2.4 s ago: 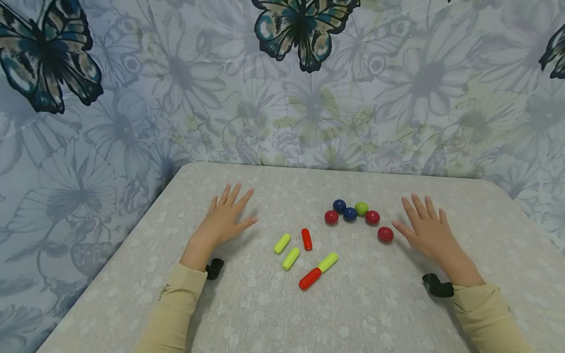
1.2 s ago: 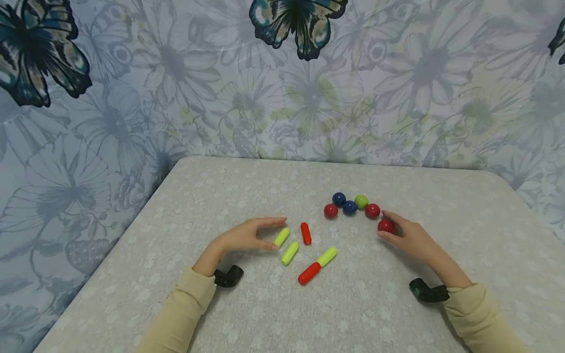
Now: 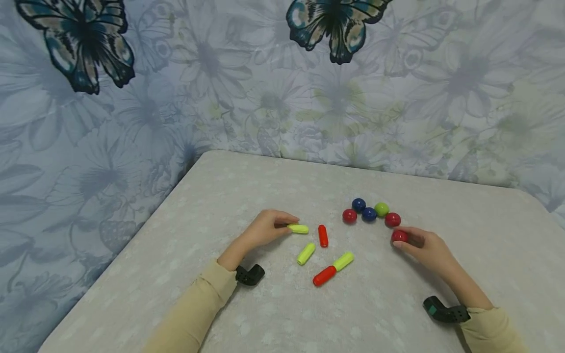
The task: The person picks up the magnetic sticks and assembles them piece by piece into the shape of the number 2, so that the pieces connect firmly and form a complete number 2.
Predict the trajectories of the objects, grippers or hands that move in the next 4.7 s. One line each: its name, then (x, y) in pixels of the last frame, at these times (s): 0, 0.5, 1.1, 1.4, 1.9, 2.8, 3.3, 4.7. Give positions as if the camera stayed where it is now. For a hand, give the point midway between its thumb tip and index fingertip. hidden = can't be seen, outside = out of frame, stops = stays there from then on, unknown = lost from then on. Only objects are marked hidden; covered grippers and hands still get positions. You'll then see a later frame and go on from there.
red magnetic ball: (400, 238) (390, 236) (362, 246) (358, 247) (359, 250) (372, 251) (376, 250) (379, 247)
red magnetic ball: (350, 216) (350, 216) (350, 216) (350, 216) (350, 216) (350, 216) (351, 215) (338, 236)
yellow magnetic stick: (298, 228) (303, 225) (329, 239) (333, 242) (337, 248) (349, 247) (354, 246) (358, 243)
left hand: (289, 227) (293, 225) (318, 239) (321, 242) (326, 248) (331, 209) (346, 212) (334, 237)
right hand: (388, 235) (377, 233) (350, 243) (347, 245) (343, 247) (349, 246) (354, 245) (357, 242)

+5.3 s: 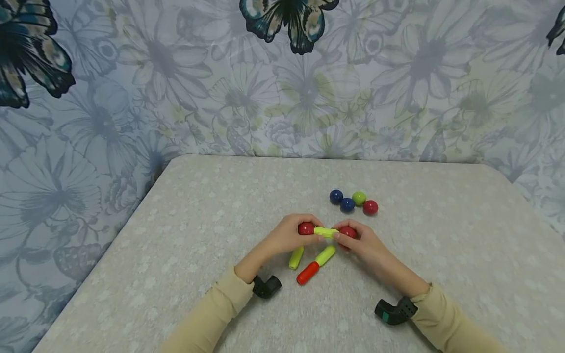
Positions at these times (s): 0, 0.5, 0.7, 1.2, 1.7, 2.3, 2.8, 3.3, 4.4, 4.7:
red magnetic ball: (348, 234) (328, 217) (328, 216) (327, 216) (326, 216) (326, 217) (332, 221) (333, 223) (324, 212) (323, 216)
red magnetic ball: (305, 228) (289, 215) (288, 216) (288, 215) (287, 215) (287, 216) (291, 219) (292, 219) (289, 211) (288, 213)
yellow magnetic stick: (326, 232) (308, 217) (308, 216) (308, 216) (307, 216) (307, 217) (312, 220) (312, 221) (306, 212) (305, 215)
yellow magnetic stick: (326, 255) (326, 255) (326, 255) (325, 260) (328, 260) (334, 247) (333, 246) (333, 244) (324, 228) (323, 229)
red magnetic stick: (308, 274) (308, 274) (308, 274) (305, 269) (307, 266) (298, 281) stops
left hand: (316, 235) (298, 219) (298, 219) (298, 219) (297, 218) (297, 219) (302, 222) (303, 224) (293, 214) (294, 200)
right hand: (326, 232) (323, 236) (309, 259) (309, 266) (311, 264) (317, 243) (322, 236) (322, 232) (318, 215) (316, 216)

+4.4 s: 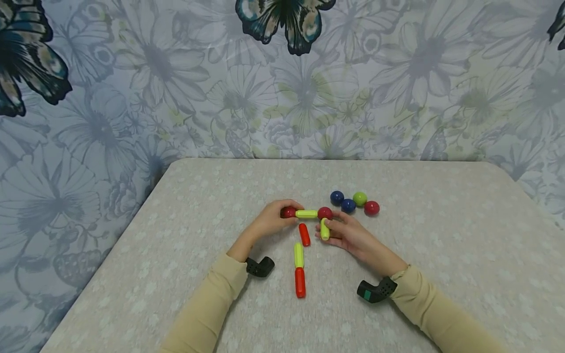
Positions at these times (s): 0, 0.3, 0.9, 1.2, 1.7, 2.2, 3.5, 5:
blue magnetic ball: (337, 198) (337, 198) (335, 200) (330, 199) (308, 205) (310, 244) (316, 247) (322, 246)
left hand: (293, 216) (294, 202) (332, 200) (328, 202) (305, 207) (306, 243) (311, 250) (293, 272)

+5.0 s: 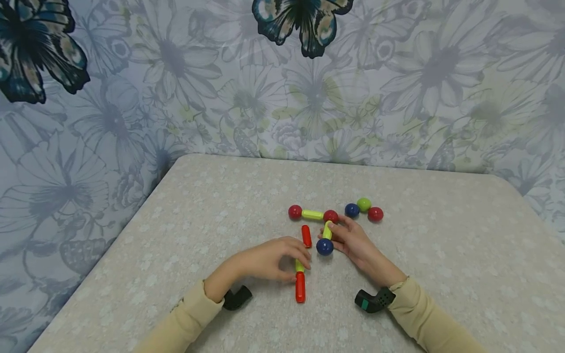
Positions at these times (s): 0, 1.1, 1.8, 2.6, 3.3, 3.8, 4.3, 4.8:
yellow magnetic stick: (299, 264) (269, 283) (268, 287) (301, 244) (306, 246) (312, 245) (316, 248) (315, 249)
left hand: (295, 272) (294, 274) (265, 290) (296, 246) (300, 247) (306, 246) (300, 232) (334, 197)
right hand: (325, 220) (324, 220) (325, 219) (324, 220) (327, 217) (319, 237) (314, 247) (315, 247)

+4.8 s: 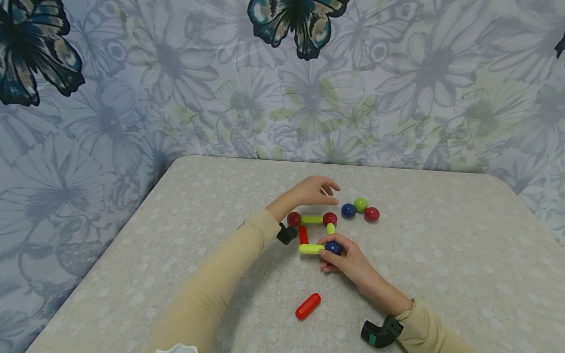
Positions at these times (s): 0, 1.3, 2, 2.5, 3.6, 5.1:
blue magnetic ball: (349, 211) (306, 219) (291, 246) (292, 249) (294, 258) (296, 255)
red magnetic stick: (303, 235) (303, 235) (303, 235) (303, 235) (300, 241) (278, 239)
left hand: (330, 197) (302, 219) (285, 247) (286, 249) (295, 241) (274, 238)

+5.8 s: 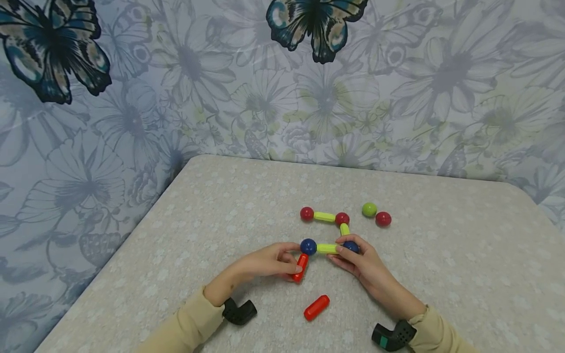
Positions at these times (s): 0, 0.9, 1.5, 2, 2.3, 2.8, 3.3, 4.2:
green magnetic ball: (369, 210) (369, 210) (369, 210) (369, 210) (369, 209) (367, 214) (324, 270) (304, 284)
left hand: (295, 260) (300, 248) stops
right hand: (329, 244) (327, 242) (331, 239) (361, 206) (359, 205) (356, 212) (312, 269) (298, 278)

